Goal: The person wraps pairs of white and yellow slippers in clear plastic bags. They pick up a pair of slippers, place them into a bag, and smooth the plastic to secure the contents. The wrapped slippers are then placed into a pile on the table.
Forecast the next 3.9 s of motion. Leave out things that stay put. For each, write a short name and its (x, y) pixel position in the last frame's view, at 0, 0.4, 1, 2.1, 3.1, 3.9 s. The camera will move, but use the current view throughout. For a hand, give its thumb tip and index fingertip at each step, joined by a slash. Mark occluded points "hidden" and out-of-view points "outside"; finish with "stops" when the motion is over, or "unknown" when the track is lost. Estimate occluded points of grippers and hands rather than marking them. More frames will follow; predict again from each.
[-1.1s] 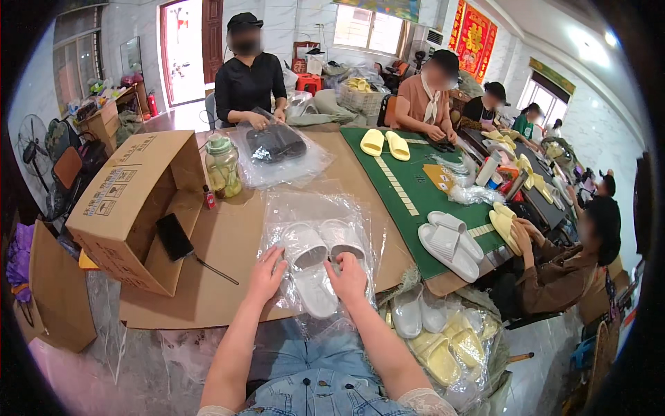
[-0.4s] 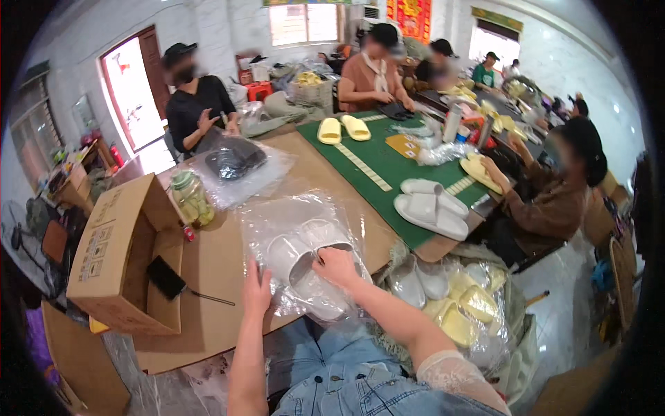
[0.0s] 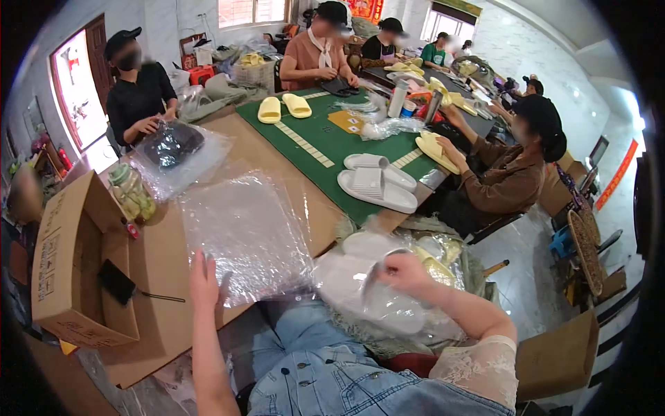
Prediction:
bagged pair of white slippers: (369, 285) (433, 262) (398, 244) hidden hidden hidden
pair of white slippers: (378, 183) (378, 183) (378, 183) (349, 211) (310, 293) (305, 293)
left hand: (210, 262)/(199, 250) (209, 263)/(200, 251) (213, 263)/(204, 250) (253, 287)/(239, 261) (254, 275)/(247, 264) (249, 273)/(251, 262)
right hand: (381, 274)/(390, 272) (441, 251)/(445, 253) (402, 232)/(401, 229) (349, 202)/(357, 200) (317, 292)/(316, 282) (314, 288)/(317, 279)

